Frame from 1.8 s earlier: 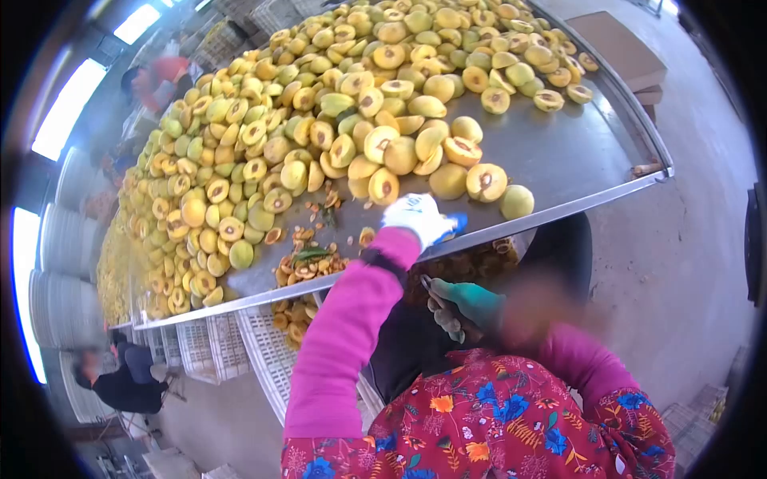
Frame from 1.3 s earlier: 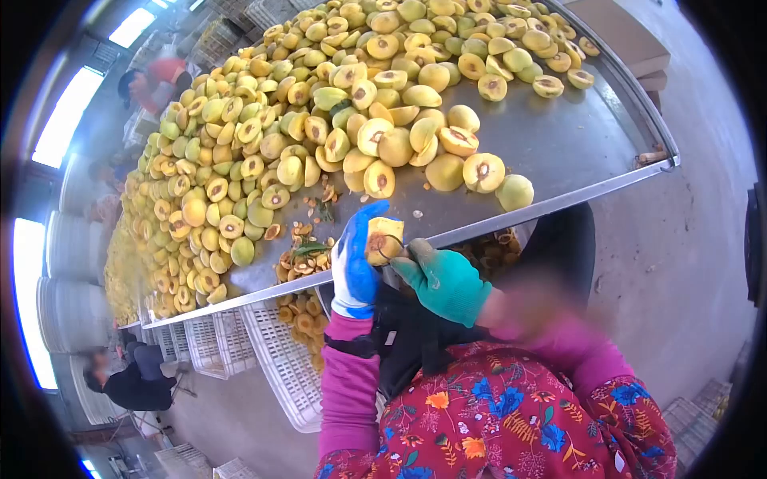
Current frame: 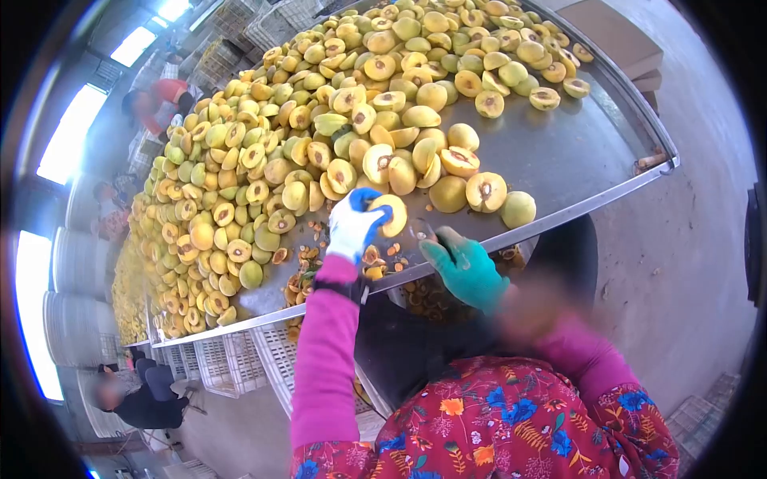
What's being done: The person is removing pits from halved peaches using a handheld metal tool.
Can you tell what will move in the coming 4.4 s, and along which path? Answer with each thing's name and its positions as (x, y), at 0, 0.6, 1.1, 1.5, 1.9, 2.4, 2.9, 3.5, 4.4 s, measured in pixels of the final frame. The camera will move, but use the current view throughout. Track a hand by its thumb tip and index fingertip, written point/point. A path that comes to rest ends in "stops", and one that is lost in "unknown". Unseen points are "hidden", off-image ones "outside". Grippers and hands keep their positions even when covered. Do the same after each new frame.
metal pitting tool: (431, 235) (393, 279) (396, 320) (424, 290) (413, 245) (376, 268) (383, 271) (388, 273) (398, 318)
yellow peach half: (387, 216) (383, 262) (315, 317) hidden hidden hidden hidden hidden hidden
yellow peach half: (358, 205) (358, 205) (358, 205) (356, 193) (349, 223) (363, 260) (370, 264) (373, 266) (384, 280)
left hand: (386, 209)/(376, 196) (359, 246)/(365, 234) (314, 294)/(311, 289) (368, 205)/(353, 185) (349, 219)/(352, 201) (342, 250)/(360, 235) (353, 255)/(360, 241) (358, 259)/(364, 241) (369, 259)/(391, 257)
right hand: (423, 247)/(433, 248) (386, 286)/(400, 281) (390, 296)/(391, 331) (421, 270)/(415, 297) (406, 250)/(413, 260) (373, 277)/(388, 274) (376, 281)/(388, 287) (379, 280)/(388, 287) (387, 285)/(385, 318)

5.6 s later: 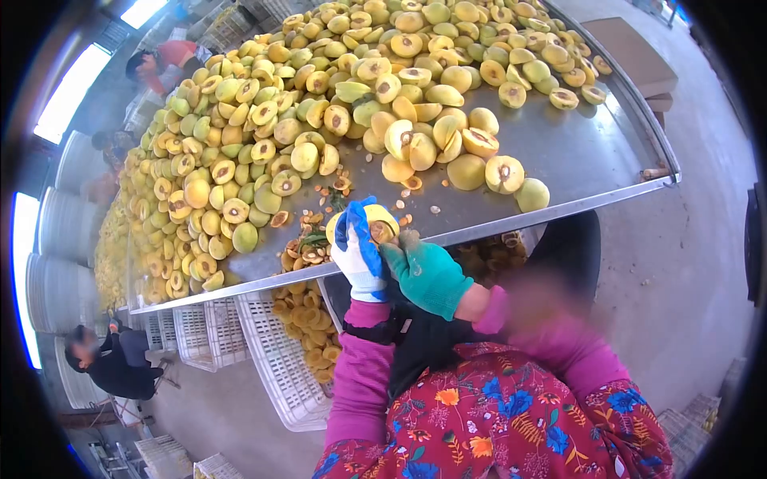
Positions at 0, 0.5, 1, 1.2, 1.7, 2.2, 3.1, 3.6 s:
metal pitting tool: (391, 241) (406, 299) (407, 280) (412, 237) (394, 253) (397, 266) (436, 289) (437, 175)
yellow peach half: (380, 225) (389, 248) hidden hidden hidden hidden hidden hidden
yellow peach half: (337, 228) (337, 221) (345, 223) (362, 221) (376, 248) (387, 249) hidden hidden
yellow peach half: (398, 139) (398, 139) (398, 139) (398, 139) (398, 139) (398, 139) (398, 139) (394, 170)
left hand: (356, 209)/(363, 202) (361, 226)/(377, 223) (322, 217)/(299, 224) (371, 217)/(355, 210) (375, 235)/(365, 217) (373, 234)/(378, 225) (308, 251)/(303, 251) (392, 154)/(386, 142)
right hand: (386, 246)/(399, 247) (383, 262)/(388, 291) (422, 272)/(427, 298) (401, 243)/(407, 252) (391, 258)/(407, 247) (387, 271)/(396, 267) (426, 267)/(428, 300) (440, 190)/(448, 194)

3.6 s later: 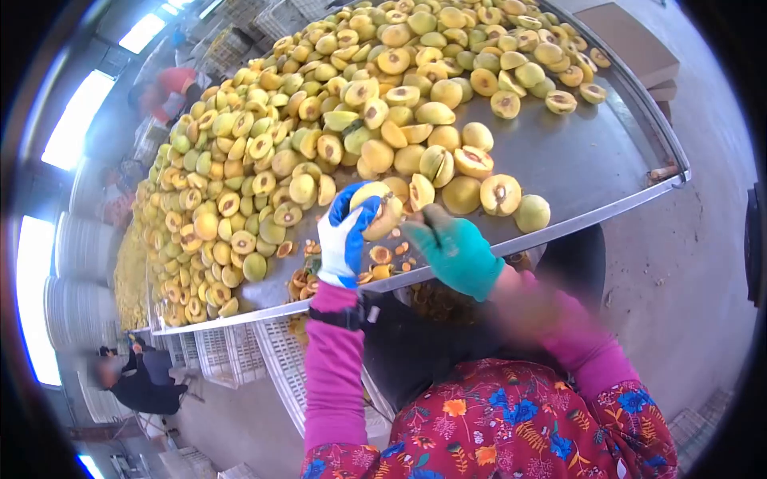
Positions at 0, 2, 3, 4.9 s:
metal pitting tool: (415, 217) (426, 337) (397, 272) (399, 338)
yellow peach half: (397, 189) (397, 189) (389, 254) (305, 334)
left hand: (373, 195)/(368, 181) (307, 307)/(302, 301) (377, 253)/(375, 236) (282, 324)/(286, 316)
right hand: (418, 233)/(428, 234) (410, 307)/(417, 339) (389, 285)/(402, 279) (396, 310)/(397, 345)

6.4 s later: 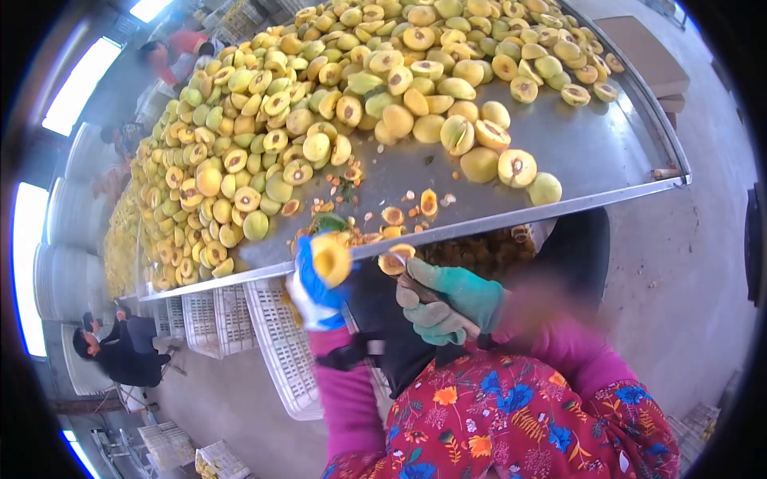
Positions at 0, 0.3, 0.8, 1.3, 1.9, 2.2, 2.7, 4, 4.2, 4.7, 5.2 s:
metal pitting tool: (422, 289) (438, 263) (427, 210) (417, 242) (409, 286) (420, 270) (426, 240) (415, 234) (410, 257) stops
yellow peach half: (452, 133) (452, 133) (406, 196) (412, 227) (403, 243) (332, 270) hidden hidden hidden hidden hidden
yellow peach half: (316, 146) (316, 146) (316, 146) (316, 146) (316, 146) (316, 146) (319, 139) (408, 209) (410, 213) (417, 219) (416, 217)
left hand: (326, 238)/(318, 239) (434, 151)/(436, 115) (400, 188)/(390, 166) (395, 205)/(401, 201) (381, 215)/(395, 215) (323, 243)/(337, 238) (321, 140)/(321, 127) (400, 185)/(406, 190) (396, 188)/(404, 189) (404, 191)/(411, 195) (401, 196)/(407, 193)
right hand: (421, 248)/(421, 284) (443, 250)/(445, 283) (430, 213)/(434, 223) (412, 246)/(412, 258) (399, 256)/(399, 292) (418, 243)/(420, 281) (423, 221)/(424, 244) (401, 236)/(403, 232) (406, 231)/(399, 250) stops

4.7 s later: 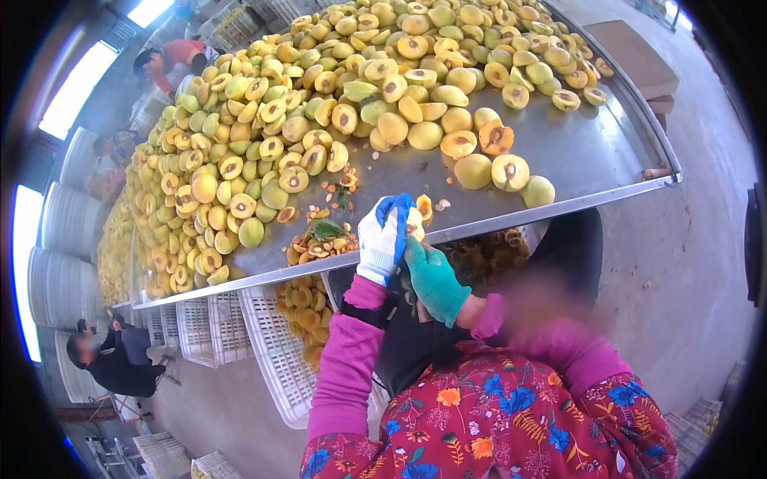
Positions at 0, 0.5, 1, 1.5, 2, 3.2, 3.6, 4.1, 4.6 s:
metal pitting tool: (409, 266) (410, 263) (410, 249) (413, 252) (414, 272) (449, 209) (431, 222) (418, 265) (435, 280)
yellow peach half: (413, 223) (412, 221) (414, 221) (422, 218) (395, 235) hidden hidden hidden hidden
yellow peach half: (473, 171) (473, 171) (473, 171) (473, 171) (473, 171) (413, 195) (422, 208) (404, 229) hidden
left hand: (401, 195)/(407, 200) (397, 200)/(403, 198) (398, 196)/(406, 197) (414, 190)/(421, 195) (372, 222)/(394, 226) (407, 166)/(420, 156) (401, 189)/(405, 181) (399, 215)/(402, 210) (306, 257)/(283, 253)
right hand: (408, 234)/(401, 255) (408, 234)/(401, 255) (409, 234)/(408, 262) (408, 231)/(405, 251) (413, 241)/(413, 271) (459, 214)/(464, 218) (428, 227)/(438, 227) (418, 235)/(412, 271) (430, 267)/(441, 288)

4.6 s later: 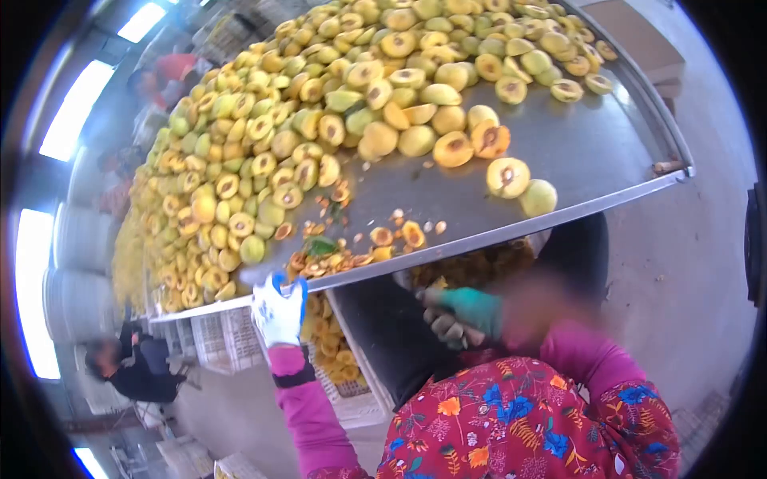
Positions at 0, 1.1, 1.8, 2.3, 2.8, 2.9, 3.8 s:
metal pitting tool: (427, 299) (406, 247) (404, 268) (403, 301) (465, 278) (492, 261) (394, 245)
yellow peach half: (453, 148) (403, 235) (405, 245) hidden hidden hidden hidden
yellow peach half: (508, 177) (508, 177) (508, 177) (508, 177) (501, 173) (460, 175) (385, 233)
left hand: (300, 279)/(278, 275) (379, 225)/(384, 215) (377, 233)/(383, 220) (294, 293)/(296, 290) (509, 178)/(487, 157) (466, 174)/(452, 154) (373, 227)/(359, 208)
right hand: (422, 285)/(433, 307) (401, 256)/(406, 250) (395, 277)/(397, 282) (402, 272)/(406, 309) (462, 280)/(464, 307) (482, 263)/(479, 284) (395, 253)/(399, 256)

